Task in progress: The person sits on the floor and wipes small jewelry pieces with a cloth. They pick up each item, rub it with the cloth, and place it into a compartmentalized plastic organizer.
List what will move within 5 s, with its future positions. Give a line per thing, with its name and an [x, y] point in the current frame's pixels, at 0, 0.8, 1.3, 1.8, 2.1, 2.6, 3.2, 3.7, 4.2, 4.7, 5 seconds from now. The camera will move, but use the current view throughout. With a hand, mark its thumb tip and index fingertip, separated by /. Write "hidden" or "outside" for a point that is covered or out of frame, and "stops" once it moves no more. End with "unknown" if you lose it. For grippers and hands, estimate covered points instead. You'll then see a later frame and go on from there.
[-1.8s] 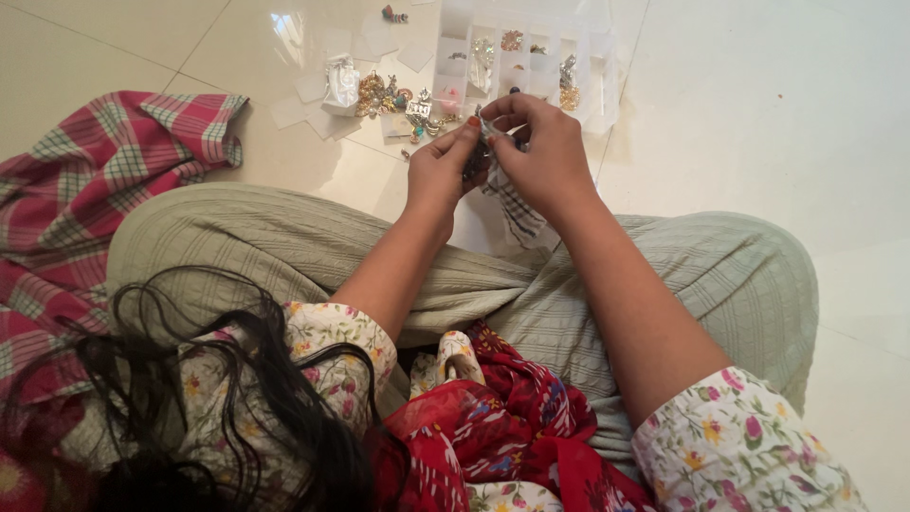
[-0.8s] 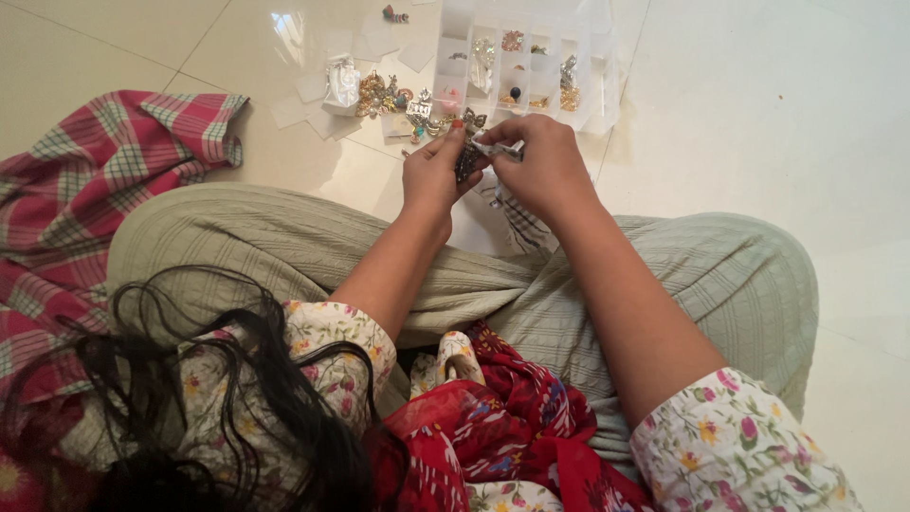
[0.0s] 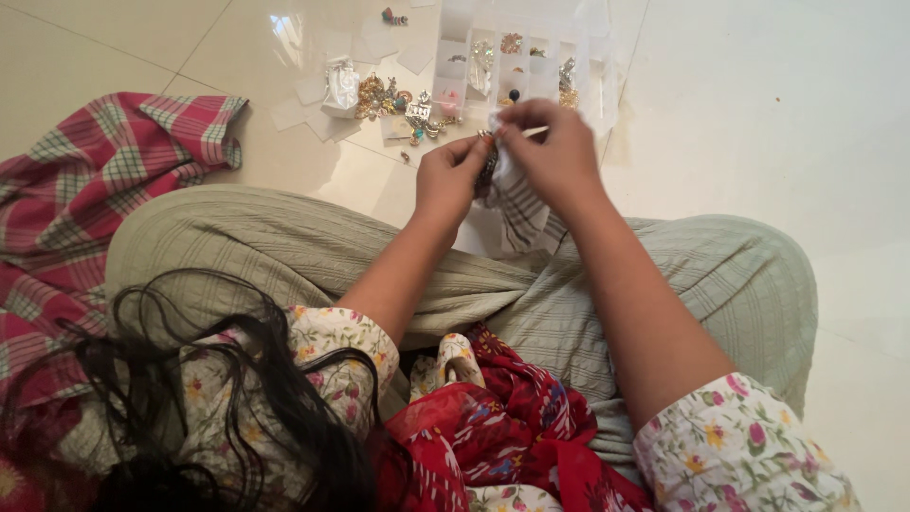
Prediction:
white checked cloth: [519, 202] [513, 212] [514, 207] [519, 213] [518, 218] [515, 182] [502, 187] [577, 189] [563, 216] [546, 213] [579, 199]
large ornate silver jewelry piece: [486, 159] [472, 152] [481, 155] [490, 164] [482, 158] [459, 111] [451, 120] [460, 166] [477, 167] [490, 173] [553, 121]
left hand: [486, 140]/[496, 143] [464, 141]/[470, 144] [480, 153]/[485, 154] [490, 151]/[504, 158] [468, 143]/[481, 143] [442, 99]/[454, 96] [440, 111]/[447, 107] [455, 149]/[447, 145] [473, 160]/[478, 140] stops
right hand: [501, 128]/[505, 119] [504, 148]/[506, 140] [492, 149]/[498, 128] [504, 142]/[509, 130] [492, 154]/[497, 140] [524, 105]/[530, 90] [506, 131]/[508, 118] [598, 109]/[591, 112] [532, 143]/[528, 148] [504, 155]/[502, 163] [581, 112]/[577, 114]

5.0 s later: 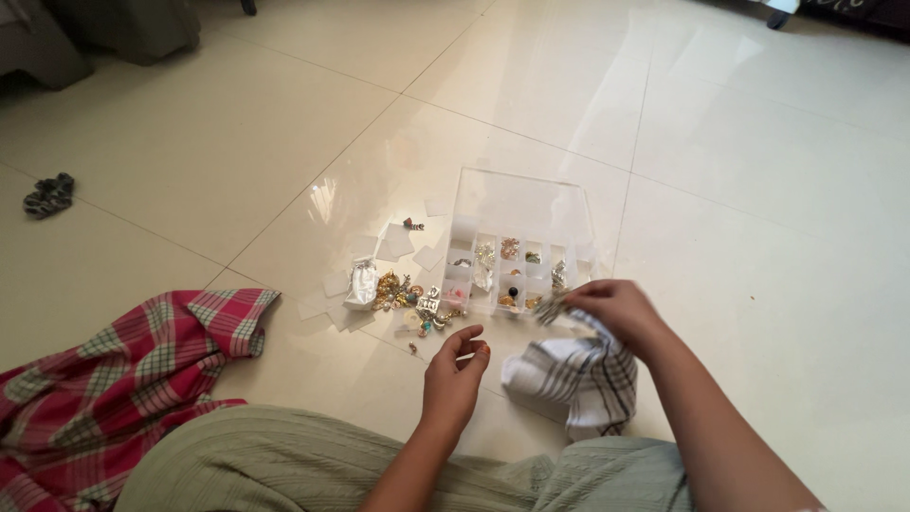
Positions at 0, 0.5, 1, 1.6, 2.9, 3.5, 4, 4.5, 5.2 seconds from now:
white checked cloth: [580, 378] [601, 377] [598, 367] [599, 372] [554, 362] [544, 380] [544, 379] [551, 376] [528, 378]
large ornate silver jewelry piece: [549, 309] [597, 293] [598, 264] [589, 294] [595, 287] stops
curved jeweled earring: hidden [453, 313] [453, 313] [453, 313] [476, 322] [488, 348] [503, 367] [491, 369] [491, 369]
left hand: [486, 351]/[482, 330] [489, 353]/[486, 336] [490, 351]/[489, 333] [489, 356]/[488, 340] [459, 316]/[460, 331] [461, 321]/[473, 327] [457, 318]/[459, 312] [457, 318]/[461, 310] [475, 343]/[477, 310]
right hand: [571, 303]/[569, 302] [606, 292]/[616, 299] [617, 264]/[622, 269] [600, 281]/[607, 276] [522, 300]/[515, 289] [481, 341]/[488, 341] [489, 347]/[496, 348] [486, 357]/[495, 353] [488, 323]/[485, 318]

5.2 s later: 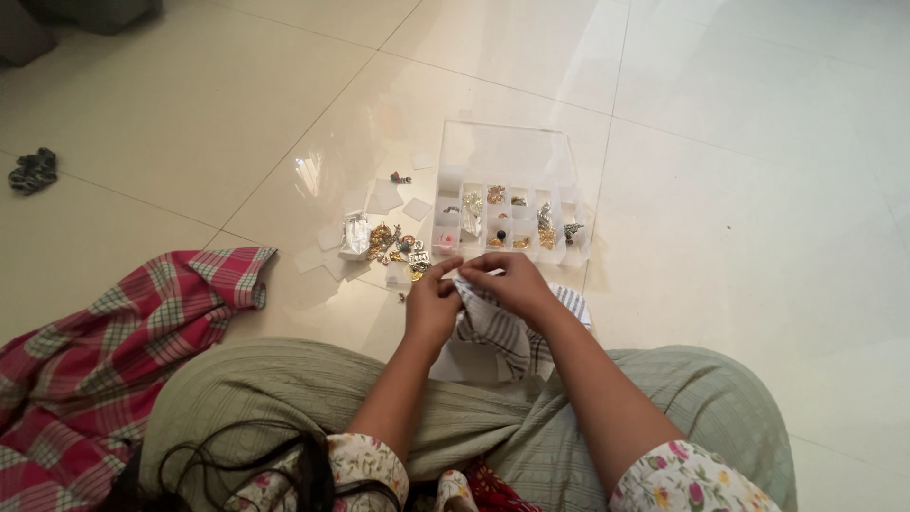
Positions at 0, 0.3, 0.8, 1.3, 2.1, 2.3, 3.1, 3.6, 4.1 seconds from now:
white checked cloth: [509, 327] [508, 328] [503, 330] [503, 329] [525, 286] [514, 302] [507, 345] stops
small metal ring: hidden hidden [460, 271] [459, 272] [385, 209] [455, 273] [463, 278] stops
left hand: [458, 296]/[460, 264] [457, 282]/[454, 263] [459, 279]/[460, 263] [459, 278]/[461, 262] [385, 221]/[385, 195] [456, 283]/[458, 255] [471, 293]/[470, 272] stops
right hand: [469, 275]/[467, 271] [477, 276]/[472, 269] [474, 271]/[473, 274] [469, 277]/[470, 277] [563, 202]/[557, 205] [542, 223]/[536, 227] [475, 284]/[480, 280] [480, 274]/[483, 273] [478, 277]/[481, 269]

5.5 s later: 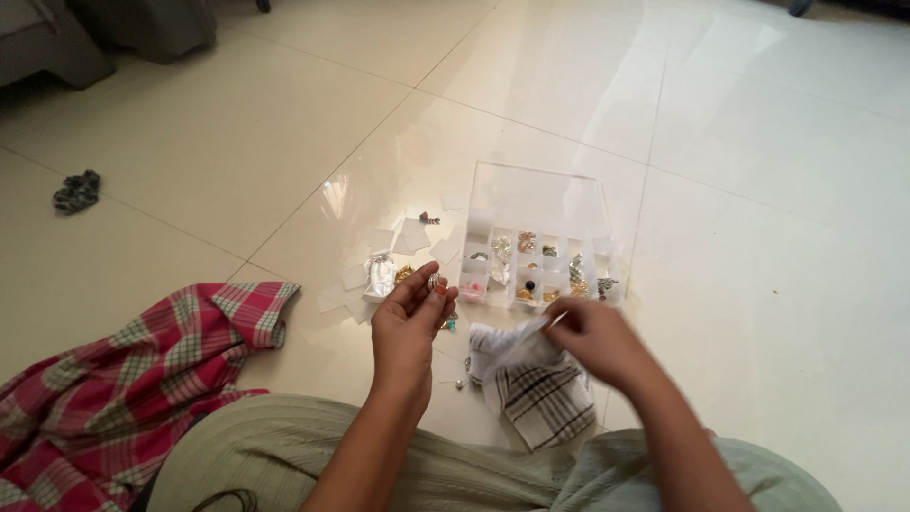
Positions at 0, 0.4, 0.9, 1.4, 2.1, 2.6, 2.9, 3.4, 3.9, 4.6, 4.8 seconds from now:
white checked cloth: [535, 384] [529, 356] [518, 380] [516, 377] [514, 372] [516, 360] [519, 367] [523, 370] [522, 361] stops
small metal ring: [434, 282] [482, 303] [490, 299] [491, 300] [493, 296] [490, 294] [490, 294] [500, 303] [504, 296] stops
left hand: [441, 289]/[436, 266] [484, 312]/[488, 289] [485, 310]/[488, 292] [493, 308]/[499, 288] [495, 307]/[493, 286] [487, 306]/[490, 285] [488, 304]/[490, 285] [497, 309]/[502, 293] [498, 305]/[504, 287] stops
right hand: [548, 328]/[546, 323] [555, 282]/[551, 284] [499, 310]/[496, 289] [500, 300]/[501, 296] [510, 296]/[502, 285] [521, 285]/[515, 275] [516, 289]/[503, 286] [512, 304]/[507, 289] [531, 288]/[522, 273] [515, 292]/[511, 279] [529, 282]/[523, 271]

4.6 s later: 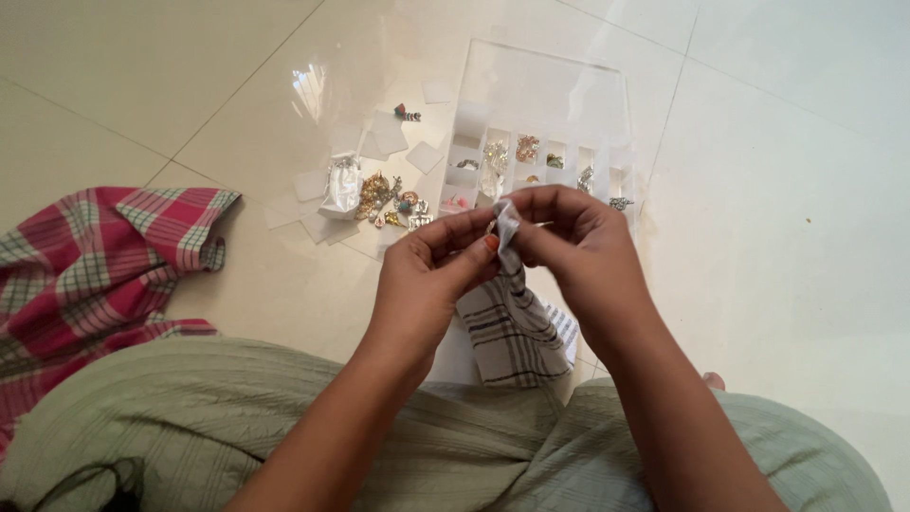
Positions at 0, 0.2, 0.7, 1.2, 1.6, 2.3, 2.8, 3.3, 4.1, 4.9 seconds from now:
white checked cloth: [515, 316] [510, 310] [508, 327] [500, 322] [501, 331] stops
small metal ring: [493, 228] [488, 227] [483, 225] [482, 226] [487, 230] [482, 225] [471, 212] [469, 221] [476, 235] [484, 224]
left hand: [491, 241]/[496, 218] [485, 239]/[494, 215] [485, 236]/[490, 212] [480, 238]/[489, 211] [483, 241]/[491, 216] [481, 240]/[484, 212] [473, 223]/[472, 207] [478, 230]/[478, 204] [486, 243]/[494, 215] [483, 236]/[495, 214]
right hand: [511, 226]/[506, 208] [530, 212]/[522, 198] [502, 236]/[497, 212] [511, 213]/[517, 206] [503, 223]/[504, 209] [508, 227]/[503, 214] [504, 225]/[497, 211] [499, 229]/[492, 224] [493, 234]/[494, 221] [501, 215]/[508, 215]

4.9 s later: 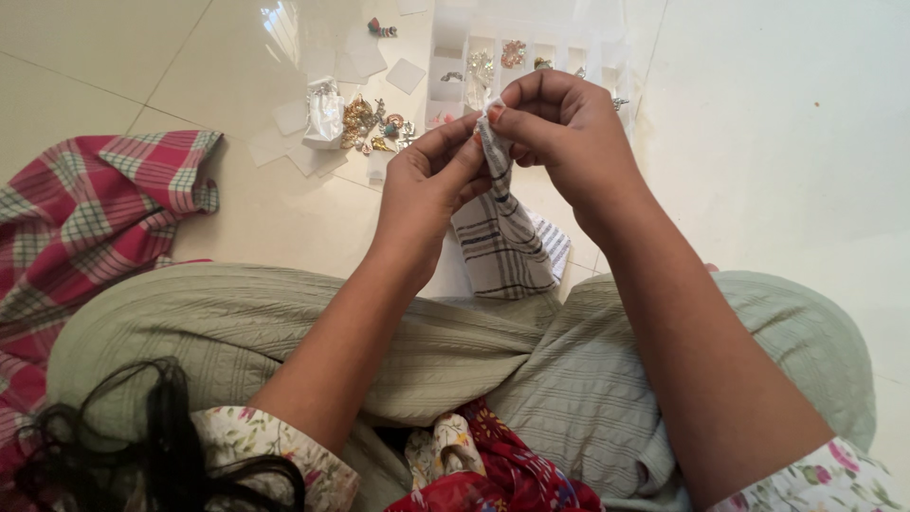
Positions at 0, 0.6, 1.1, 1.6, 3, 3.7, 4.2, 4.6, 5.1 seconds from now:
small metal ring: [478, 129] [479, 123] [467, 136] [466, 120] [448, 112] [461, 111] [483, 127] [486, 121] [485, 118]
left hand: [478, 139]/[488, 120] [478, 136]/[487, 110] [476, 141]/[483, 117] [468, 128]/[473, 110] [450, 127]/[452, 101] [462, 124]/[469, 99] [483, 139]/[493, 109] [484, 132]/[491, 117] [480, 129]/[490, 108]
right hand: [493, 112]/[500, 113] [511, 98]/[513, 102] [494, 121]/[492, 125] [488, 106]/[494, 103] [498, 118]/[510, 116] [514, 113]/[523, 111] [501, 103]/[504, 96] [497, 104]/[499, 90] [510, 82]/[524, 75]

